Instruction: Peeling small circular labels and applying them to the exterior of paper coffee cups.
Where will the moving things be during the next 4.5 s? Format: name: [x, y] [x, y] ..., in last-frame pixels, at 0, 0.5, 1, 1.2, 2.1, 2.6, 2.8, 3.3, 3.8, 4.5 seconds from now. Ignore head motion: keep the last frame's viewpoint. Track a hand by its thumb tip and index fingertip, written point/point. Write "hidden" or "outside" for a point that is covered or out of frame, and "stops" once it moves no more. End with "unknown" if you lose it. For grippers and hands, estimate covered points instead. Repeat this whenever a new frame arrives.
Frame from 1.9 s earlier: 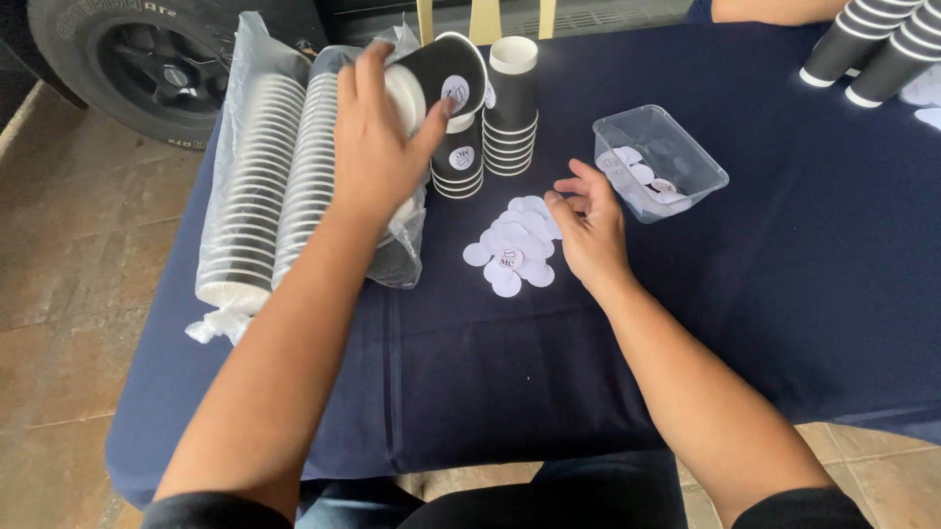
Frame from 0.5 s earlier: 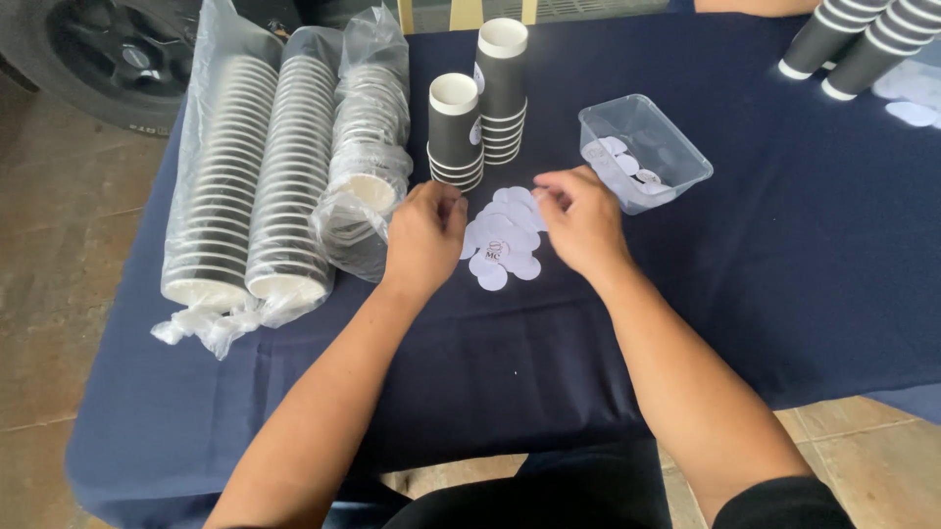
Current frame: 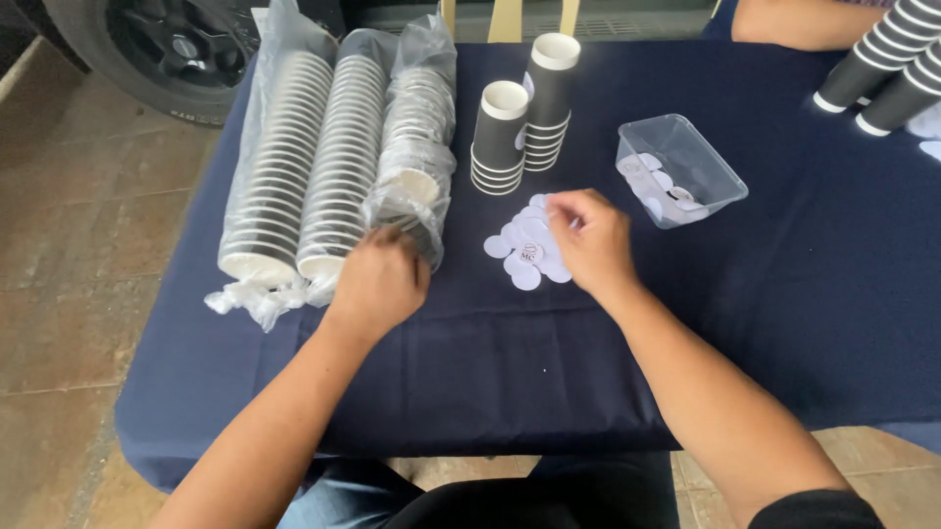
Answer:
clear plastic cup sleeve: [416, 147] [417, 133] [422, 160] [424, 158] [402, 230] [397, 241] [390, 238] [389, 240] [393, 230] [369, 241]
stack of plain black cups: [418, 140] [418, 140] [428, 132] [430, 131] [414, 196] [414, 199] [409, 208] [409, 189] [424, 180] [397, 200]
left hand: [418, 257]/[409, 262] [428, 231]/[429, 223] [427, 163]/[432, 147] [431, 177]/[438, 171] [417, 271]/[391, 252] [402, 307]/[372, 268] [373, 336]/[365, 316] [423, 305]/[372, 287] [398, 314]/[357, 275] [375, 331]/[342, 292]
right hand: [552, 210]/[548, 201] [449, 223]/[451, 227] [420, 278]/[427, 286] [431, 269]/[436, 281] [424, 199]/[451, 203] [376, 184]/[403, 201] [372, 192]/[399, 197] [369, 183]/[395, 174] [398, 161]/[413, 153] [374, 149]/[378, 160]

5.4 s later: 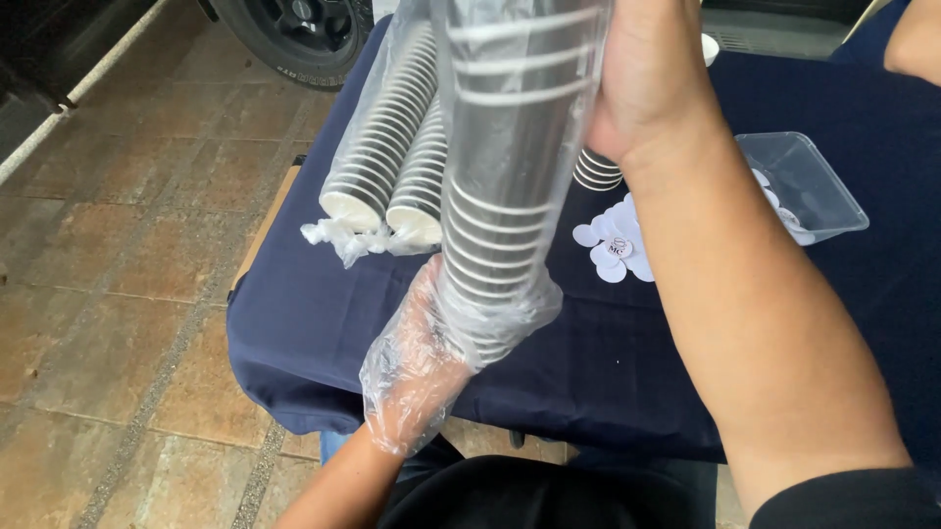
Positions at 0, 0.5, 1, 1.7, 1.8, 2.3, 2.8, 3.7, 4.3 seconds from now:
clear plastic cup sleeve: [503, 176] [496, 181] [539, 186] [538, 182] [540, 183] [552, 172] [578, 161] [614, 169] [589, 154]
stack of plain black cups: [507, 169] [497, 188] [542, 178] [541, 175] [544, 173] [556, 164] [578, 161] [629, 156] [584, 158]
left hand: [515, 274]/[489, 243] [525, 276]/[502, 246] [508, 287]/[491, 258] [491, 283]/[480, 262] [502, 295]/[492, 272] [511, 270]/[502, 254] [510, 248]/[505, 237] [457, 405]/[449, 404] [556, 270]/[518, 173]
right hand: outside [552, 118]/[507, 106] [522, 152]/[567, 104] [554, 133]/[557, 124] [564, 133]/[572, 115] [577, 139]/[592, 100] [558, 186]/[591, 125] [571, 196]/[610, 152] [562, 177]/[579, 115]

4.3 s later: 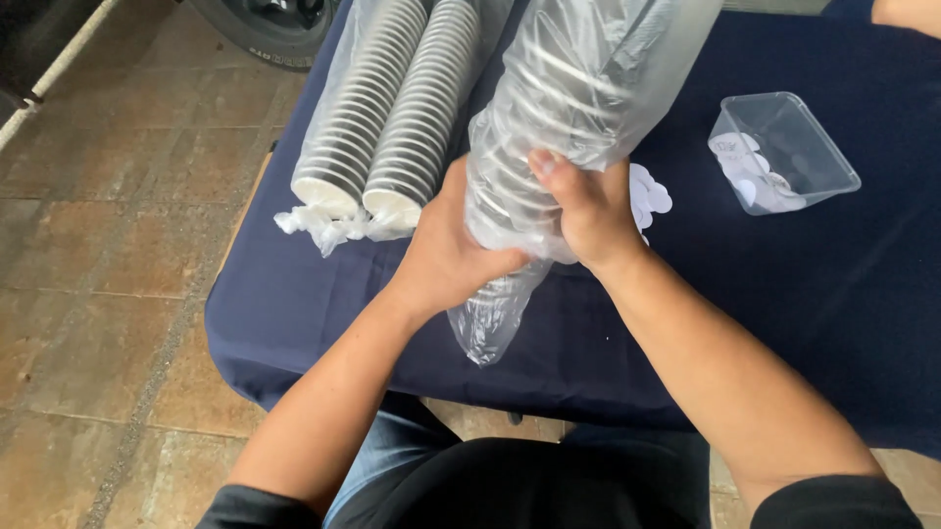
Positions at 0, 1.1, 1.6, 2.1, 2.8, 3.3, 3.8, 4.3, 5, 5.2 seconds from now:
clear plastic cup sleeve: [566, 125] [487, 122] [507, 124] [508, 129] [487, 126] [516, 98] [509, 92] [500, 93] [512, 76] [517, 69]
stack of plain black cups: [562, 129] [489, 152] [505, 154] [505, 152] [489, 172] [508, 177] [515, 178] [509, 188] [517, 188] [514, 202]
left hand: [536, 251]/[493, 149] [494, 201]/[430, 101] [499, 191]/[459, 188] [455, 141]/[446, 175] [513, 280]/[460, 198] [567, 184]/[465, 49] [537, 167]/[448, 35] [509, 263]/[446, 135] unknown
right hand: [538, 151]/[554, 82] [542, 172]/[538, 175] [514, 195]/[524, 132] [498, 203]/[614, 60] [517, 81]/[539, 50] [593, 9]/[556, 50] [549, 252]/[536, 160] [662, 114]/[662, 94] [483, 297]/[488, 230] [484, 301]/[496, 227]

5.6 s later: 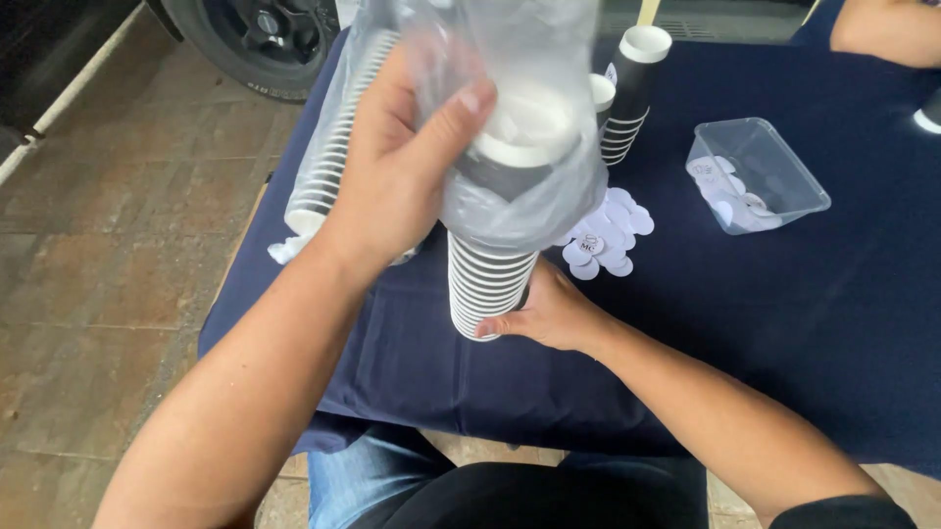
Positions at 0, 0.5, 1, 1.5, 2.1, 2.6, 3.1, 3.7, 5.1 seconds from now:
short stack of labeled black cups: [577, 159] [577, 159] [577, 159] [577, 159] [577, 159] [631, 232] [611, 295] [555, 225] hidden
stack of labeled black cups: [632, 96] [632, 96] [628, 94] [696, 32] [601, 76] [646, 127] [596, 218] [560, 140] [540, 144]
clear plastic cup sleeve: [518, 118] [441, 35] [443, 65] [461, 68] [465, 68] [459, 36] [495, 49] [550, 68] [544, 85]
left hand: [487, 95]/[489, 80] outside [476, 123]/[479, 130] [460, 130]/[456, 126] [453, 113]/[448, 95] [447, 41]/[451, 61] [497, 88]/[495, 87] [517, 93]/[515, 82] [401, 223]/[420, 194]
right hand: [474, 330]/[488, 241] [633, 161]/[657, 123] [599, 144]/[654, 74] [666, 61]/[712, 20] [559, 144]/[609, 83] [616, 223]/[636, 154] [594, 288]/[582, 238] [519, 208]/[529, 188] [544, 188]/[548, 154]

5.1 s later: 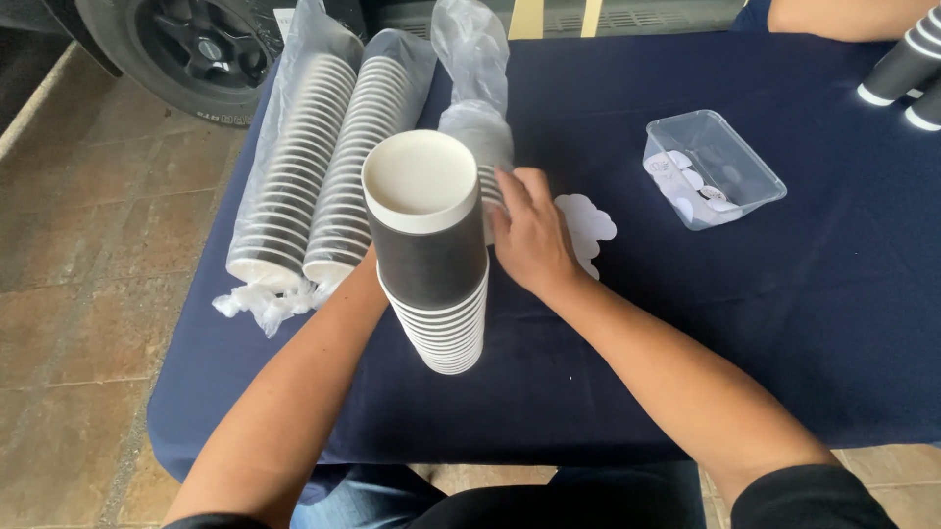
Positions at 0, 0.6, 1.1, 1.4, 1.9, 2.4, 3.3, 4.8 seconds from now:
stack of labeled black cups: [479, 168] [433, 125] [443, 118] [431, 141] stops
clear plastic cup sleeve: [475, 106] [427, 90] [451, 93] [435, 121] stops
stack of plain black cups: [431, 257] [431, 257] [431, 257] [431, 257] [520, 148] [525, 101] [496, 131] [494, 135]
stack of plain black cups: hidden hidden hidden hidden hidden hidden [611, 55] [567, 128]
left hand: [348, 261]/[368, 225] [334, 236]/[363, 195] [339, 210]/[375, 162] [373, 324]/[365, 220] [530, 241]/[472, 155] [539, 161]/[497, 107] [518, 162]/[475, 116] [528, 223]/[532, 225]
right hand: [494, 208]/[493, 173] [487, 197]/[484, 188] [477, 228]/[464, 228] [500, 227]/[480, 201] [495, 237]/[538, 137] [508, 145]/[545, 80] [580, 103]/[622, 63] [540, 226]/[533, 212]

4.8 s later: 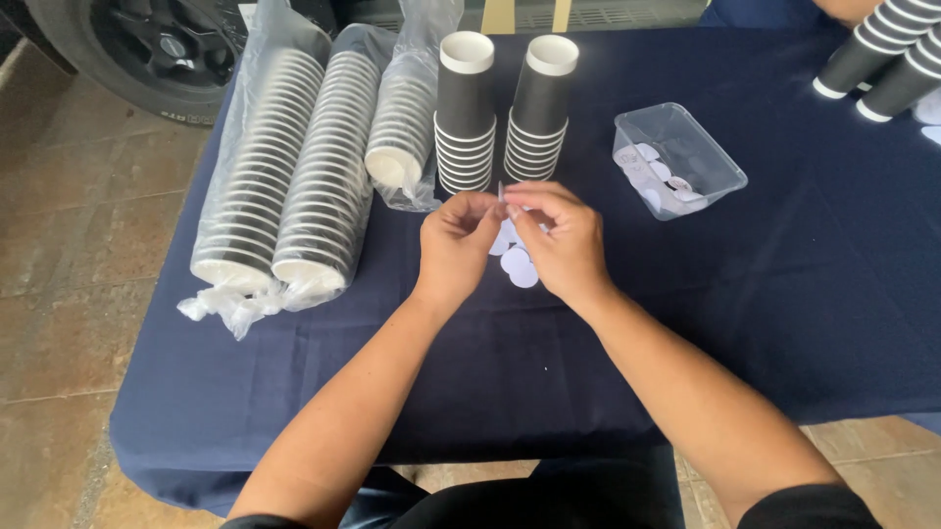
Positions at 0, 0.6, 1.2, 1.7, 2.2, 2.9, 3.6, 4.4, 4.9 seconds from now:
small round white label: [501, 197] [495, 220] stops
left hand: [503, 207]/[507, 209] [498, 227]/[503, 224] stops
right hand: [515, 210]/[508, 195] [506, 228]/[500, 225] stops

